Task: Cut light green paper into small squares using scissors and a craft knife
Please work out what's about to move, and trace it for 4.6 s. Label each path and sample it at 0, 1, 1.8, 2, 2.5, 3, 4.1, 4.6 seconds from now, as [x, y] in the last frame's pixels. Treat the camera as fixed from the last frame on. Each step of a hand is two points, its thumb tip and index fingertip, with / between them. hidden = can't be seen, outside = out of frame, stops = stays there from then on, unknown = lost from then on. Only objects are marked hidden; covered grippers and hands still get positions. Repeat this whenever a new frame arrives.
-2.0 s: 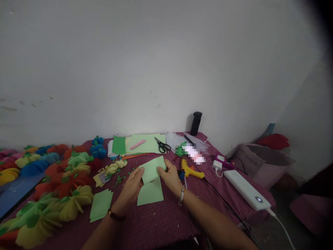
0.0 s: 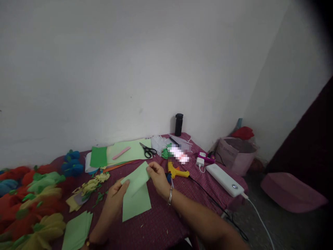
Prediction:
blue and black craft knife: [169, 178] [151, 175] [138, 181] stops
light green paper piece: [136, 178] hidden [110, 176] [110, 175] [112, 176] [111, 175] [113, 176] [115, 177]
right hand: [147, 168]/[148, 170] [156, 179]/[155, 174] [142, 185]/[137, 175] [144, 183]/[139, 173] [142, 184]/[138, 173] [142, 183]/[138, 172] [142, 184]/[138, 174] [142, 184]/[137, 175]

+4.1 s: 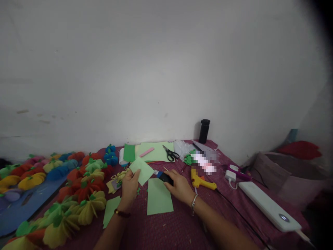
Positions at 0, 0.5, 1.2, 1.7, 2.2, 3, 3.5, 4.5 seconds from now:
blue and black craft knife: [164, 177] [164, 177] [164, 179] [164, 178] [168, 171] [165, 180] [165, 180] [168, 176]
light green paper piece: [142, 170] [143, 172] [147, 174] [148, 175] [147, 174] [136, 171] [136, 171] [152, 178]
left hand: [142, 170]/[141, 167] [144, 171]/[143, 167] [146, 172]/[146, 168] [148, 174]/[148, 170] [147, 173]/[147, 170] [137, 170]/[137, 165] [136, 170]/[137, 164] [151, 176]/[152, 172]
right hand: [166, 184]/[162, 174] [166, 184]/[162, 174] [164, 184]/[161, 174] [164, 184]/[162, 174] [171, 177]/[168, 169] [169, 186]/[163, 177] [169, 188]/[163, 178] [168, 181]/[165, 171]

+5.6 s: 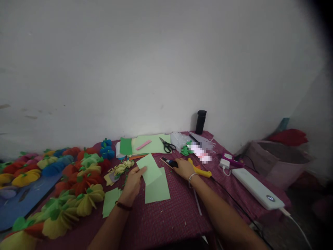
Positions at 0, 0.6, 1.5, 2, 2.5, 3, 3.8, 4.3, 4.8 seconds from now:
blue and black craft knife: [172, 164] [183, 169] stops
light green paper piece: [149, 169] [152, 172] [154, 165] [159, 166] [160, 170] stops
left hand: [147, 167]/[148, 163] [152, 171]/[152, 168] [157, 174]/[158, 174] [146, 166]/[147, 166] [153, 172]/[157, 165] [157, 172]/[159, 165] [158, 172]/[160, 172] [158, 171]/[159, 175] [156, 171]/[158, 180]
right hand: [174, 167]/[175, 163] [161, 171]/[158, 168] [165, 164]/[163, 160] [162, 167]/[161, 168] [163, 167]/[164, 170] [162, 167]/[164, 170] [162, 168]/[164, 171] [163, 167]/[165, 171] [163, 167]/[164, 161]

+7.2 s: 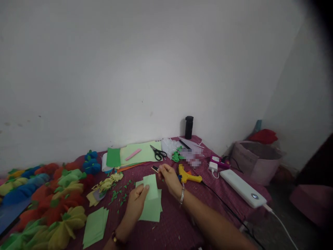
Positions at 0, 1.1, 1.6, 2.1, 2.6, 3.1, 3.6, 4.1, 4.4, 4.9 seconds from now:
light green paper piece: [150, 186] [103, 205] [95, 219] stops
light green paper piece: [151, 210] [151, 210] [149, 204] [150, 179] [145, 182] [143, 181] [146, 182] stops
left hand: [150, 185]/[148, 196] [105, 205]/[95, 214] [144, 186]/[145, 180] [143, 186]/[148, 180] [141, 184]/[144, 185] [141, 183]/[141, 188] [142, 184]/[140, 190] [143, 184]/[140, 191] [143, 184]/[140, 191] [144, 184]/[140, 181]
right hand: [159, 167]/[158, 175] [154, 190]/[154, 184] [154, 198]/[153, 192] [152, 178]/[151, 177] [151, 178]/[150, 181] [153, 176]/[153, 174] [154, 176]/[156, 178] stops

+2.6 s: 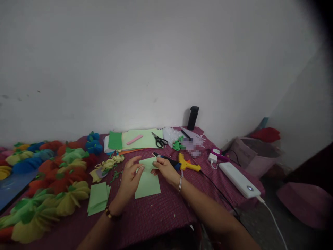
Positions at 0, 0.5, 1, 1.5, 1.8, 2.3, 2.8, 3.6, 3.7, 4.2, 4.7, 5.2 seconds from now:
light green paper piece: [148, 165] [146, 165] [148, 166] [148, 166] [149, 165] [148, 166] [147, 171] [147, 174] [147, 173] [136, 166] [149, 165] [148, 167]
left hand: [142, 167]/[145, 169] [143, 167]/[142, 171] [144, 167]/[142, 173] [145, 168]/[142, 173] [145, 167]/[142, 173] [146, 168]/[142, 165] [148, 174]/[146, 178] [147, 170]/[144, 175] [147, 169]/[144, 175] [136, 163]/[135, 168] [150, 169]/[149, 176] [149, 173]/[147, 182]
right hand: [152, 162]/[151, 165] [155, 161]/[155, 159] [155, 161]/[157, 163] [155, 162]/[158, 164] [156, 162]/[158, 164] [156, 163]/[159, 164] [151, 170]/[153, 165] [151, 163]/[151, 171] [150, 164]/[151, 171] [147, 170]/[149, 174] [150, 166]/[153, 168] [153, 162]/[153, 173]

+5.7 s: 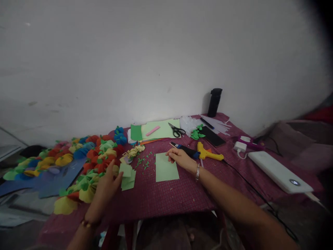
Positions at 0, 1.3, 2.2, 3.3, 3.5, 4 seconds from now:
light green paper sheet: [166, 167] [162, 161] [161, 155] [161, 152] [160, 152] [163, 150]
left hand: [122, 172]/[116, 162] [159, 159]/[162, 158] [160, 157]/[161, 153] [161, 162]/[162, 157] [158, 159]/[161, 156] [156, 156]/[158, 154]
right hand: [168, 153]/[167, 157] [169, 162]/[167, 158] [168, 154]/[167, 155] [167, 159]/[166, 156] [168, 157]/[167, 158] [170, 151]/[169, 154]

